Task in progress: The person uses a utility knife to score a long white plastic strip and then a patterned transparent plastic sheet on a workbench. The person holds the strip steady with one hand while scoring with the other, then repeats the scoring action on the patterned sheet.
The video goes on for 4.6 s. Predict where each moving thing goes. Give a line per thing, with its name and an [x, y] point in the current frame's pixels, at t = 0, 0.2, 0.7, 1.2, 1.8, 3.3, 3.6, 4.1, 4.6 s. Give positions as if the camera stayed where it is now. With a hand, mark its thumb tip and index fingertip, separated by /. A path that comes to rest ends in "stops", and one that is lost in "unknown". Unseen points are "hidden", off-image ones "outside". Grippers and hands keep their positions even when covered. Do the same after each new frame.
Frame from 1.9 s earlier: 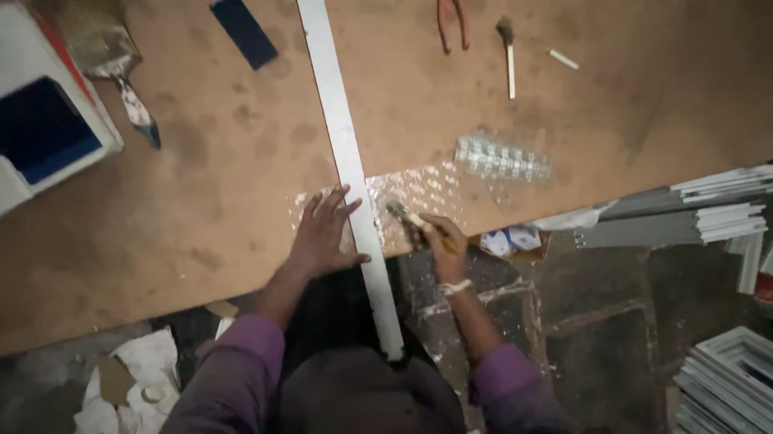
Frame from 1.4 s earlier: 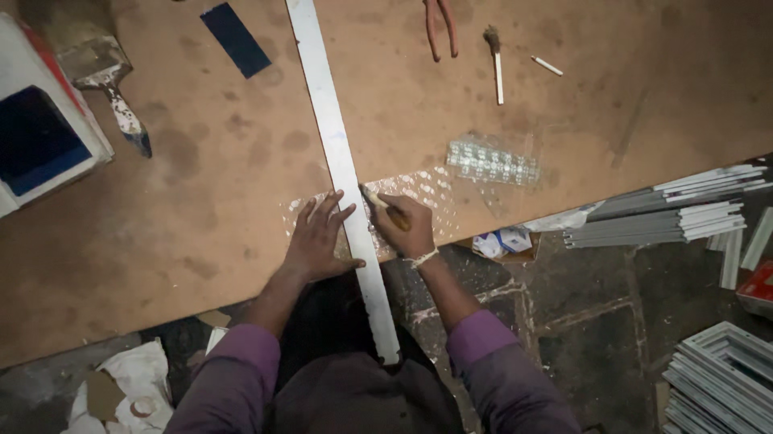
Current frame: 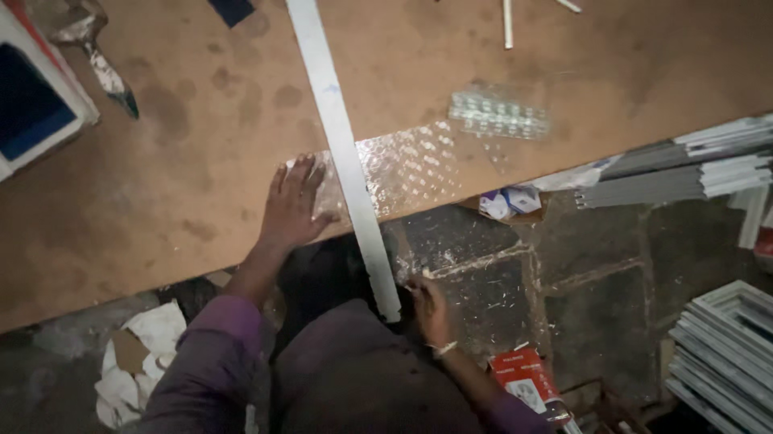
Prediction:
long white strip: [336, 127] [337, 139] [324, 148] [317, 134] [319, 131] [319, 132] [318, 132] [317, 123] [319, 130]
yellow-handled cutter: [413, 285] [396, 283] [384, 299] [384, 288] [382, 288] [358, 176] [349, 172] [347, 173] [345, 177]
left hand: [340, 217]/[323, 166] [330, 217]/[316, 173] [331, 219]/[321, 168] [330, 224]/[317, 166] [330, 226]/[317, 165] [341, 242]/[320, 161] stops
right hand: [412, 289]/[414, 273] [388, 291]/[390, 273] [377, 300]/[376, 282] [372, 298]/[376, 277] [370, 300]/[375, 280] [354, 181]/[351, 160] [345, 177]/[343, 160] stops

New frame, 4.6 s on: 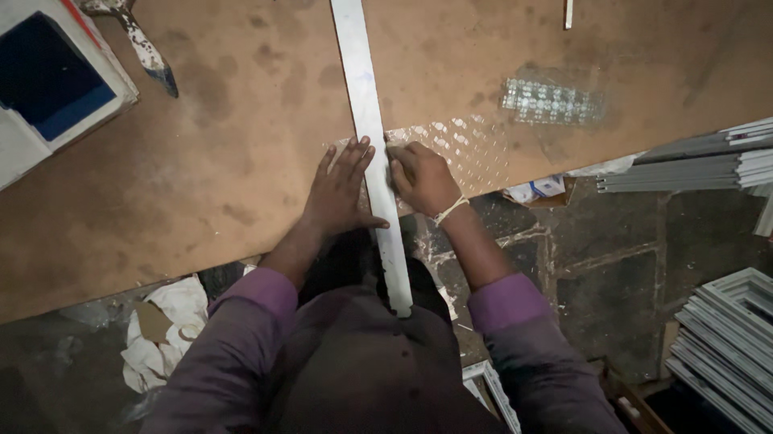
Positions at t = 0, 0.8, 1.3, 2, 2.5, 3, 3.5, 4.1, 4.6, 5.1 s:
long white strip: [367, 115] [364, 107] [361, 104] [346, 114] [345, 108] [343, 113] [343, 115] [340, 112] [339, 104] [324, 50]
yellow-handled cutter: [396, 166] [449, 274] [408, 264] [395, 271] [398, 268] [416, 202] [400, 169] [394, 164] [378, 165] [371, 162]
left hand: [386, 228]/[369, 149] [366, 216]/[354, 152] [350, 216]/[344, 157] [349, 223]/[338, 156] [351, 220]/[335, 152] [366, 229]/[349, 149] [364, 228]/[347, 152] [362, 229]/[344, 153] [361, 227]/[344, 153] [360, 224]/[339, 147]
right hand: [393, 164]/[388, 150] [439, 285]/[433, 273] [399, 275]/[403, 256] [383, 279]/[389, 259] [397, 277]/[405, 260] [435, 210]/[425, 201] [402, 175]/[402, 157] [397, 164]/[394, 150] [377, 166]/[376, 151] [363, 158]/[364, 141]

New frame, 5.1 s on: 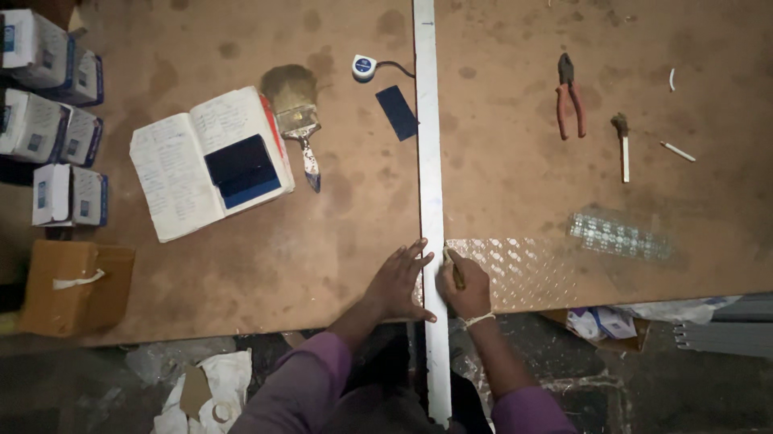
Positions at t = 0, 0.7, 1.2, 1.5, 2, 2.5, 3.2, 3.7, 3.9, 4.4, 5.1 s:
long white strip: [430, 181] [432, 228] [432, 233] [437, 239] [437, 226] [456, 168] [405, 135] stops
yellow-handled cutter: [454, 268] [454, 324] [477, 390] [466, 380] [461, 383] [429, 368] [490, 232] [471, 148] stops
left hand: [434, 322]/[428, 252] [433, 328]/[428, 258] [408, 313]/[409, 264] [407, 313]/[412, 271] [421, 311]/[419, 295] [447, 317]/[416, 282] [364, 273]/[344, 248] [468, 332]/[464, 291] [462, 338]/[456, 290] [463, 296]/[463, 247] [464, 351]/[455, 336]
right hand: [446, 264]/[448, 251] [451, 318]/[453, 308] [468, 398]/[470, 379] [453, 379]/[458, 370] [453, 379]/[455, 368] [429, 353]/[430, 341] [469, 237]/[487, 225] [510, 296]/[539, 269] [514, 306]/[542, 277] [475, 363]/[498, 331] [514, 336]/[503, 331]

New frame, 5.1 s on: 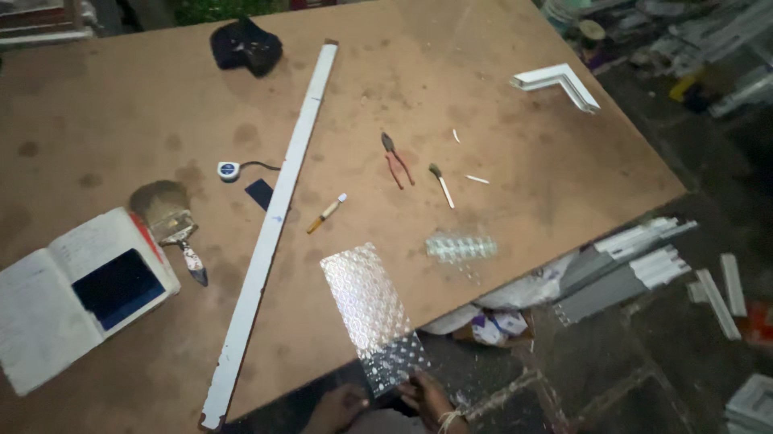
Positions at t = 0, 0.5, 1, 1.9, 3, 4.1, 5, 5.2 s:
yellow-handled cutter: [326, 213] [326, 213] [326, 213] [332, 202] [443, 353] [441, 338] [332, 262] [371, 369]
patterned transparent sheet: [372, 313] [368, 304] [365, 298] [364, 302] [342, 340] [354, 334] stops
left hand: [377, 389]/[368, 380] [358, 351]/[351, 363] [341, 390]/[338, 399] [391, 352]/[390, 350] [295, 370]/[294, 368] [374, 353]/[374, 352] [377, 330]/[386, 330] [384, 332]/[395, 328]
right hand: [413, 357]/[408, 359] [424, 317]/[422, 333] [371, 172]/[381, 153] [315, 224]/[318, 213] [435, 357]/[427, 343] [442, 345]/[438, 340] [342, 273]/[325, 257] [389, 366]/[369, 358]

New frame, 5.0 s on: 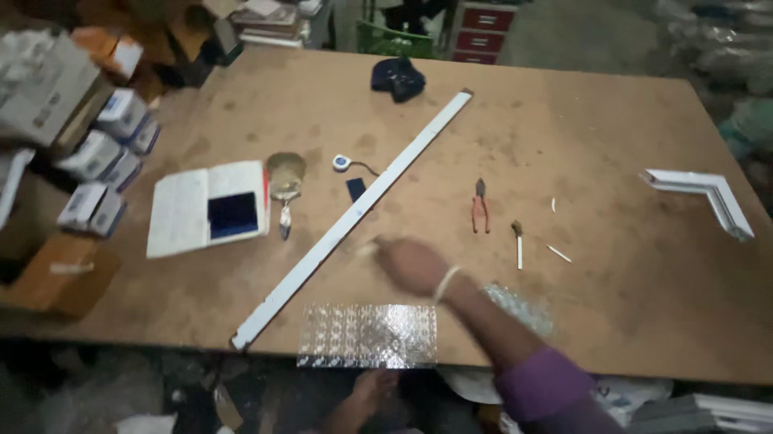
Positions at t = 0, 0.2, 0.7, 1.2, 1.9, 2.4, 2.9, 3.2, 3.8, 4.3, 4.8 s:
yellow-handled cutter: [372, 250] [365, 361] [462, 406] [438, 433] outside outside [424, 431] [423, 430] outside [415, 428] [412, 425]
patterned transparent sheet: [367, 335] [370, 333] [369, 338] [367, 348] [364, 359] [362, 361] [363, 355] stops
left hand: [394, 344]/[403, 350] [400, 350]/[412, 353] [394, 347]/[397, 358] [395, 375]/[397, 380] [387, 390]/[391, 392] [385, 391]/[387, 397] [388, 386]/[391, 387] [388, 389]/[390, 392] [389, 387]/[389, 395] [388, 388]/[387, 396] [391, 384]/[391, 391]
right hand: [376, 263]/[370, 245] [382, 366]/[370, 352] [458, 402]/[458, 394] [434, 433]/[436, 423] outside outside [420, 430]/[421, 429] [418, 430]/[422, 428] outside [411, 429]/[417, 424] [409, 426]/[413, 420]

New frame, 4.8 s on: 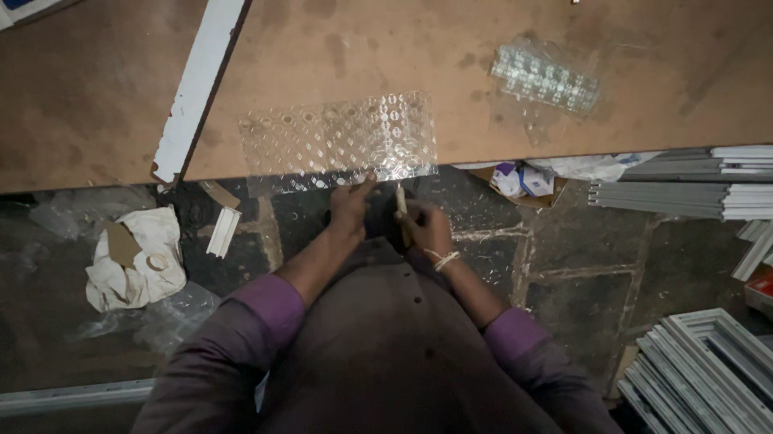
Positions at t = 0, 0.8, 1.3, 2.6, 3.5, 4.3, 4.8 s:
yellow-handled cutter: [402, 209] [403, 209] [392, 210] [392, 207] [380, 208] stops
left hand: [375, 173]/[376, 178] [351, 173]/[356, 175] [359, 173]/[365, 179] [360, 175]/[364, 175] [339, 178]/[347, 180] stops
right hand: [399, 213]/[403, 205] [398, 209]/[399, 206] [388, 211]/[389, 206] [390, 209]/[392, 204] [376, 212]/[378, 208] stops

